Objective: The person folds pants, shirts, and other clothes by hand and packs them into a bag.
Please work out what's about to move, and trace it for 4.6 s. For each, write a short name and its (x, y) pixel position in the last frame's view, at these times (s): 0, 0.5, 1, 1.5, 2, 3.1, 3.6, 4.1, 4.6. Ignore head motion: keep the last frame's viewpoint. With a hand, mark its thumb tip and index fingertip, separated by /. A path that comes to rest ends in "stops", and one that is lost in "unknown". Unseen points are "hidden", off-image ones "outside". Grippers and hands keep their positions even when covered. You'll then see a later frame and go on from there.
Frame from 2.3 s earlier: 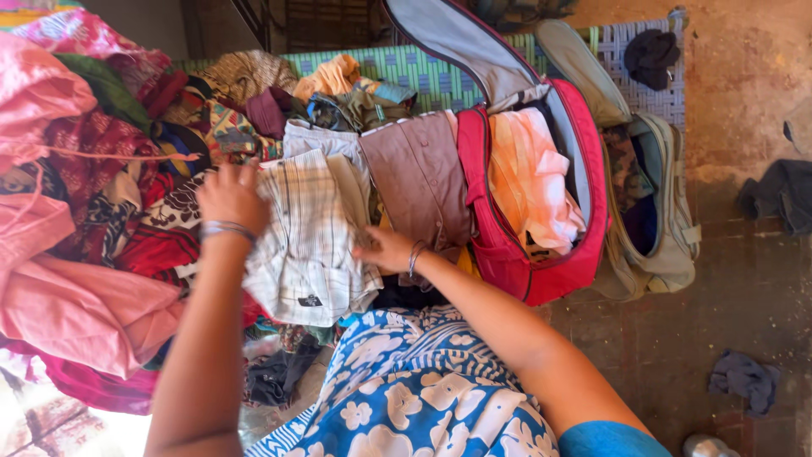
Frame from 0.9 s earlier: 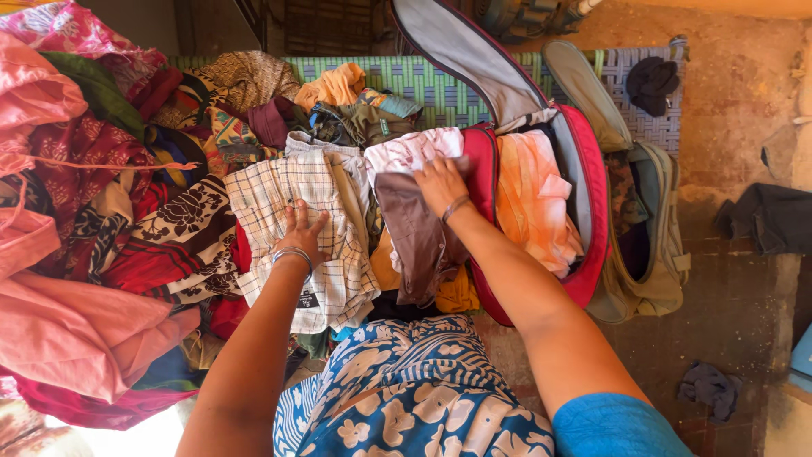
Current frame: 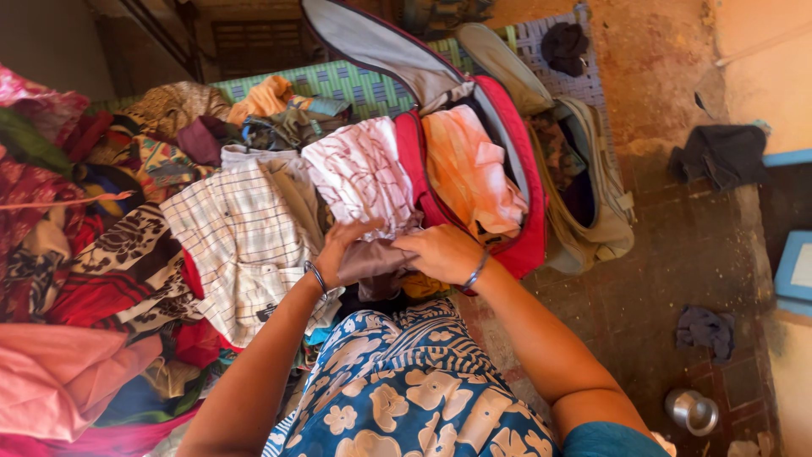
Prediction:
brown button-up shirt: (374, 260) (513, 262) (498, 198) (455, 172) (457, 161) (451, 157) (439, 161) (440, 167) (448, 157)
left hand: (381, 267)/(375, 215) (499, 274)/(503, 244) (473, 159)/(481, 160) (431, 191)/(398, 160) (433, 216)/(429, 184) (462, 237)/(458, 236) (442, 193)/(424, 152) (424, 188)/(406, 142) (428, 168)/(428, 142)
right hand: (406, 264)/(396, 247) (530, 219)/(506, 205) (530, 229)/(502, 219) (480, 213)/(502, 194) (496, 209)/(517, 179) (455, 230)/(459, 193) (451, 180)/(435, 146) (433, 185)/(427, 142) (450, 208)/(462, 172)

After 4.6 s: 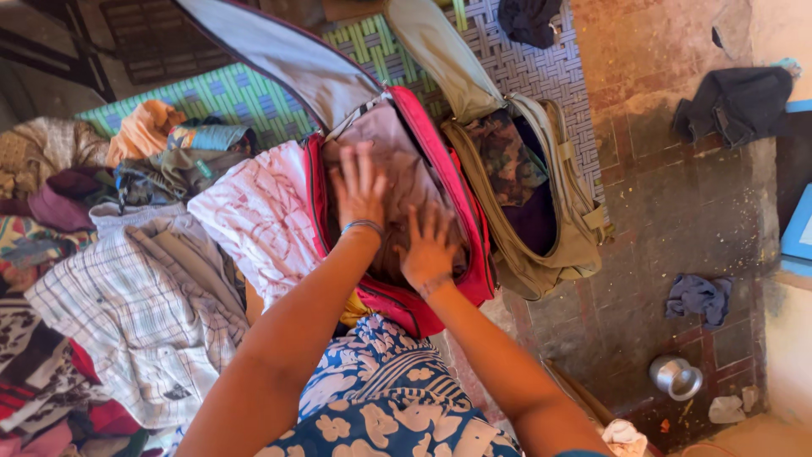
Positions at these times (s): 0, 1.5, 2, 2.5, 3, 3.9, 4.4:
white and pink patterned shirt: (264, 218) (288, 220) (297, 240) (332, 328) (333, 333) (403, 200) (397, 186)
left hand: (373, 196)/(370, 165) (265, 194)/(217, 160) (283, 223)/(278, 204) (306, 383)/(324, 366) outside/(318, 432) (336, 169)/(330, 157) (417, 296)/(409, 269)
right hand: (398, 250)/(410, 207) (401, 263)/(414, 206) (402, 262)/(425, 227) (344, 348)/(329, 302) (359, 370)/(346, 356) (434, 231)/(446, 207) (440, 201)/(443, 176)

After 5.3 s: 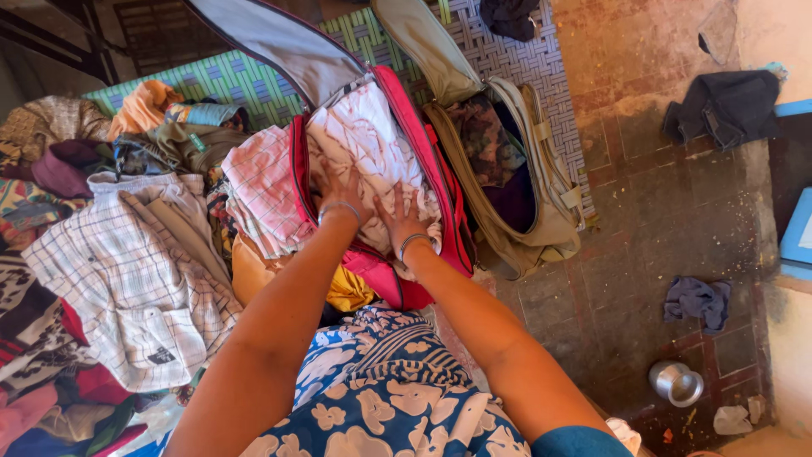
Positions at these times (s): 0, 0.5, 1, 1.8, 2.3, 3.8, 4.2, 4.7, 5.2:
white and pink patterned shirt: (374, 159) (373, 165) (372, 171) (376, 156) (374, 162) (408, 188) stops
white plaid shirt: (124, 289) (124, 289) (124, 289) (124, 289) (124, 289) (149, 287) (158, 299) (175, 299) (177, 303)
left hand: (375, 212)/(354, 167) (371, 193)/(375, 134) (347, 172)/(378, 130) (337, 140)/(378, 120) (368, 207)/(368, 158) (191, 299)/(146, 280) (222, 300)/(185, 282) (101, 277)/(52, 233) (114, 280)/(97, 251)
right hand: (402, 231)/(375, 202) (395, 227)/(371, 203) (392, 219)/(365, 189) (387, 208)/(360, 174) (399, 236)/(376, 204) (319, 306)/(313, 301) (291, 312)/(284, 308) (305, 317)/(301, 314) (297, 313)/(292, 309)

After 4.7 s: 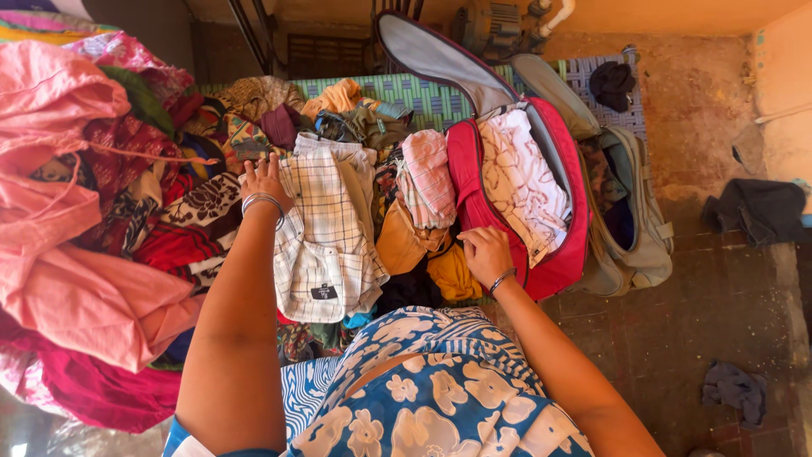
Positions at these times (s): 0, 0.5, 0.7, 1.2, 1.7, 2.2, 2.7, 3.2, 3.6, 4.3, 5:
white plaid shirt: (320, 235) (323, 237) (333, 244) (425, 265) (487, 257) (562, 195) (523, 187) (526, 185) (523, 185) (515, 181) (529, 180)
left hand: (285, 196)/(269, 151) (301, 197)/(290, 175) (321, 202)/(318, 190) (424, 266)/(430, 247) (496, 255)/(502, 236) (558, 145)/(555, 124) (508, 178)/(510, 139) (500, 194)/(496, 184) (493, 194)/(485, 185) (517, 266)/(510, 251) (481, 181)/(475, 176)
right hand: (465, 241)/(460, 239) (461, 235)/(456, 232) (452, 234)/(449, 226) (432, 285)/(418, 254) (480, 280)/(471, 249) (586, 205)/(580, 196) (545, 182)/(559, 183) (531, 183)/(547, 153) (503, 229)/(504, 196) (493, 235)/(496, 193) (495, 189)/(476, 164)

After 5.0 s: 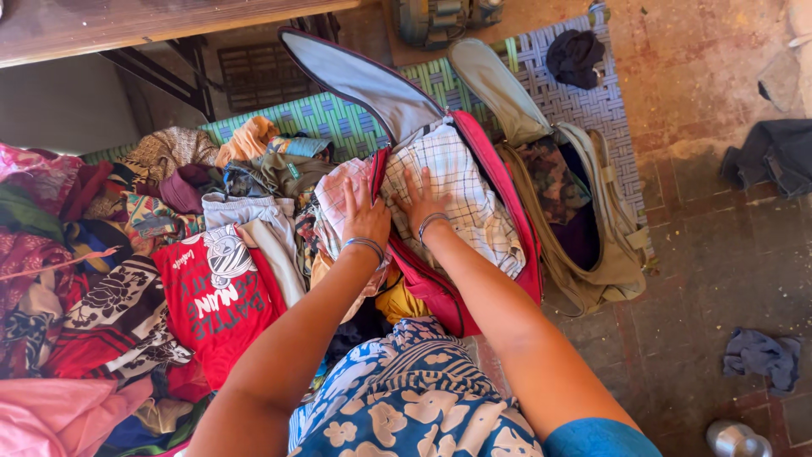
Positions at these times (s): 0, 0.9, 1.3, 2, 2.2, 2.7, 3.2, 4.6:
cream folded garment: (273, 260) (273, 260) (273, 260) (273, 260) (273, 260) (273, 260) (273, 260) (270, 280)
left hand: (385, 222)/(382, 213) (381, 226)/(381, 213) (382, 228)/(385, 216) (273, 298)/(224, 285) (285, 293)/(229, 285) (292, 291)/(220, 288) (274, 289)/(221, 287) (265, 290)/(258, 286)
right hand: (415, 216)/(391, 190) (446, 256)/(455, 204) (448, 258)/(459, 205) (451, 260)/(464, 217) (449, 256)/(464, 220) (423, 275)/(433, 250) (339, 296)/(333, 286) (322, 298)/(318, 293)

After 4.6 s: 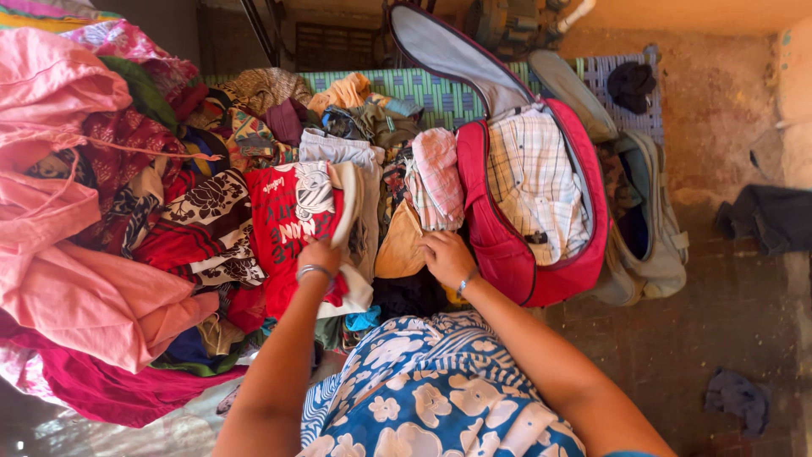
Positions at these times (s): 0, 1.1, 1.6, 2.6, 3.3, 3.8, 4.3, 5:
red printed T-shirt: (294, 231) (319, 241) (327, 245) (304, 268) (345, 243) stops
cream folded garment: (351, 235) (373, 243) (379, 238) (383, 263) (479, 244) (555, 281) (556, 239) (526, 192)
left hand: (338, 248)/(327, 245) (369, 259)/(357, 259) (359, 238)/(340, 243) (268, 242)/(269, 241) (419, 219)/(456, 221) (546, 280)/(545, 255) (553, 195)/(552, 187) (506, 191)/(479, 168)
right hand: (424, 247)/(419, 243) (351, 207)/(387, 175) (364, 207)/(372, 198) (420, 248)/(414, 234) (534, 238)/(525, 219) (603, 236)/(573, 219) (616, 274)/(574, 268) (567, 227)/(569, 200)

